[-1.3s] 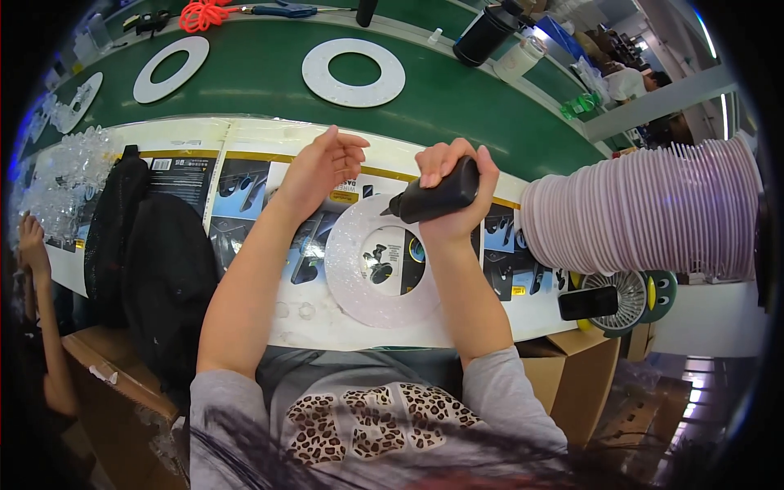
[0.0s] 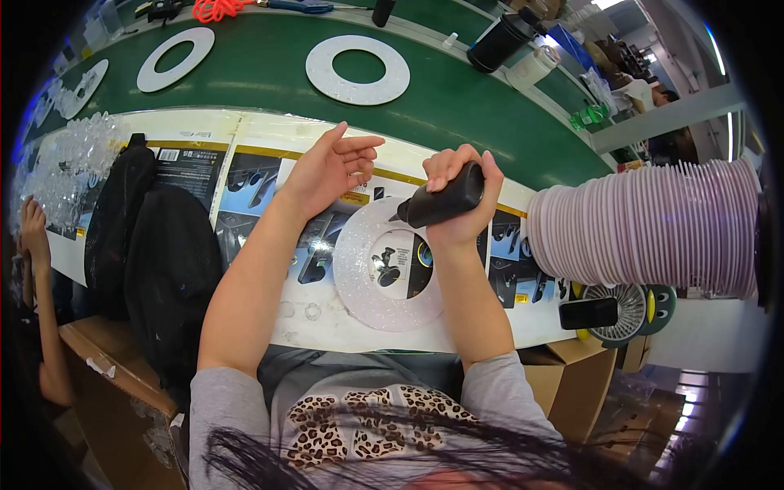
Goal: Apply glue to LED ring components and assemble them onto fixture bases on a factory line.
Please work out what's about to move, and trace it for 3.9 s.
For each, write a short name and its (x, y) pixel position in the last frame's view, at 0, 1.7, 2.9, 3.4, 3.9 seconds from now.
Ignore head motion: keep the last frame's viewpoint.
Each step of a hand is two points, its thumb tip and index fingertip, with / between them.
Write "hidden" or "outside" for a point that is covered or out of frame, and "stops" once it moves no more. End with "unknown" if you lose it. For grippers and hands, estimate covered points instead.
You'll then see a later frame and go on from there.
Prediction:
black glue bottle: (443, 200) (434, 193) (413, 215) (394, 226) (397, 227)
left hand: (341, 125)/(379, 142) (352, 137)/(364, 137) (356, 140)/(362, 143) (347, 129)/(358, 142) (346, 125)/(357, 141)
right hand: (490, 154)/(456, 180) (488, 160)/(450, 177) (472, 172)/(432, 196) (445, 180)/(407, 210) (450, 180)/(409, 210)

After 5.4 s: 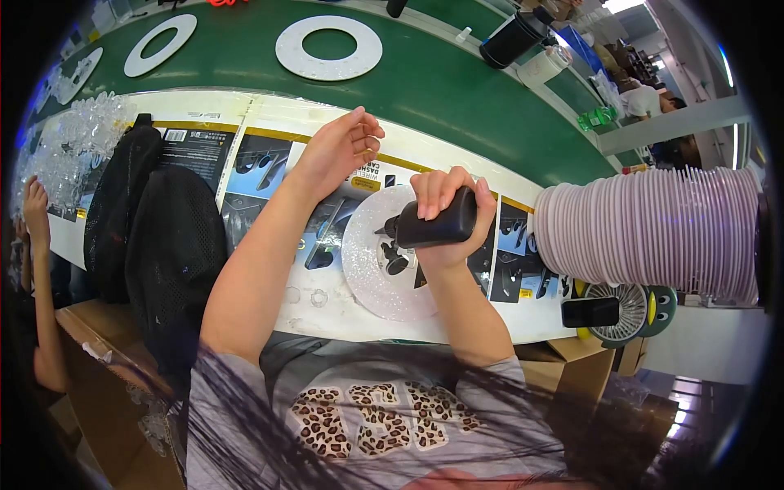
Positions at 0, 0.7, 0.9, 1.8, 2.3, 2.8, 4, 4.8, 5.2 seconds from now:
black glue bottle: (432, 223) (444, 210) (463, 199) (477, 202) (456, 218) (418, 239) (413, 234) (433, 236) (429, 234)
right hand: (488, 180)/(449, 206) (500, 172)/(465, 192) (518, 165)/(487, 182) (507, 178)/(485, 179) (491, 195)/(464, 190) (420, 241)/(419, 232) (418, 233)/(414, 226) (438, 229)/(437, 231) (432, 229)/(433, 230)

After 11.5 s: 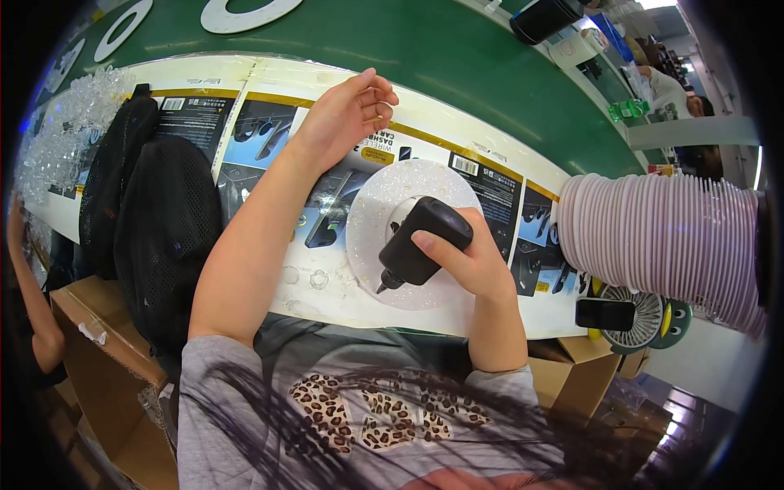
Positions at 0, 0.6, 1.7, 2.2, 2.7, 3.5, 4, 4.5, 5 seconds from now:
black glue bottle: (423, 243) (423, 241) (449, 222) (449, 222) (448, 222) (547, 164) stops
white plastic ring: (414, 234) (414, 234) (414, 234) (414, 234) (414, 234) (414, 234) (395, 217) (378, 151) (421, 22)
left hand: (370, 71)/(385, 91) (370, 70)/(385, 91) (369, 71)/(385, 90) (370, 71)/(384, 90) (370, 70)/(385, 90) (430, 242)/(434, 214) (416, 306)/(446, 268) (403, 249)/(443, 209) (499, 108)/(527, 80)
right hand: (419, 242)/(414, 240) (418, 236)/(417, 240) (450, 215)/(445, 215) (449, 214)/(441, 216) (450, 213)/(440, 212) (562, 163)/(545, 174) (553, 173)/(539, 176) stops

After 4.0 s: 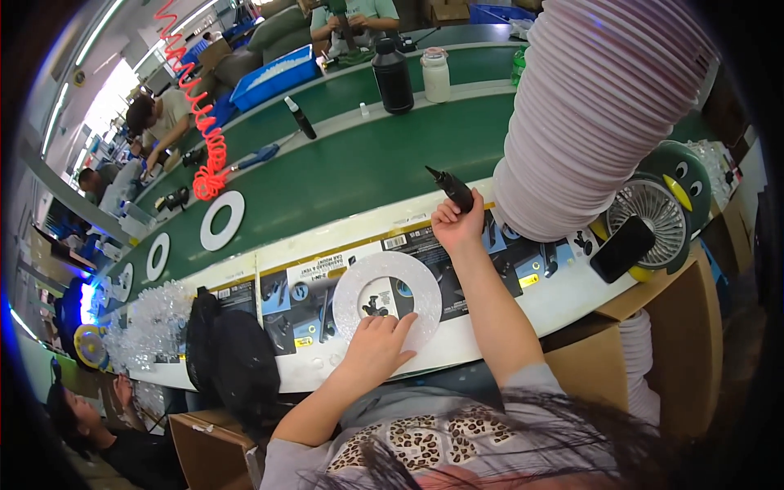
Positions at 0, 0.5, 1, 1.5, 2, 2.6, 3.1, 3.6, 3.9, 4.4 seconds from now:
black glue bottle: (454, 190) (459, 184) (458, 186) (449, 185) (445, 184) (447, 184) (470, 176) (468, 176) (463, 182) (439, 202)
white plastic ring: (387, 303) (360, 266) (330, 166) (317, 168) stops
white plastic ring: hidden hidden hidden hidden hidden hidden (310, 182) (397, 263) (388, 276) (376, 282)
left hand: (411, 353)/(413, 317) (377, 319)/(382, 280) (358, 201)/(354, 173) unknown
right hand: (473, 188)/(460, 202) (478, 187)/(464, 199) (478, 186)/(464, 201) (471, 187)/(457, 200) (463, 185)/(450, 198) (467, 184)/(454, 202) (485, 173)/(473, 189) (482, 168)/(473, 185) (476, 168)/(465, 185) (458, 176)/(442, 176)

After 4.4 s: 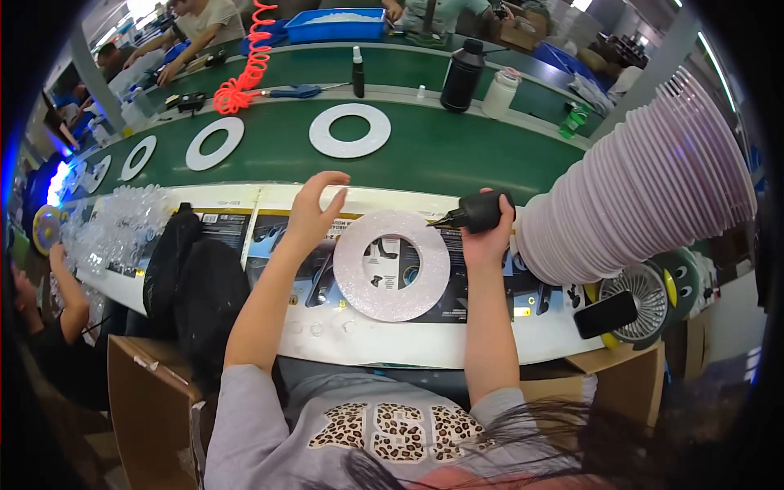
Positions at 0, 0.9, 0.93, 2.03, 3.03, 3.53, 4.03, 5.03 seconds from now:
black glue bottle: (477, 212) (404, 253) (404, 253) (390, 239) stops
left hand: (344, 194)/(344, 181) (385, 280)/(388, 249) (384, 279)/(388, 247) (376, 265)/(381, 233) (381, 267)/(380, 242) (381, 266)/(380, 242) (381, 267)/(382, 238) (378, 264)/(378, 233)
right hand: (504, 197)/(488, 190) (399, 255)/(409, 229) (398, 256)/(408, 228) (380, 268)/(386, 238) (386, 252)/(387, 240) (387, 250)/(387, 240) (387, 251)/(387, 240) (385, 252)/(386, 233)

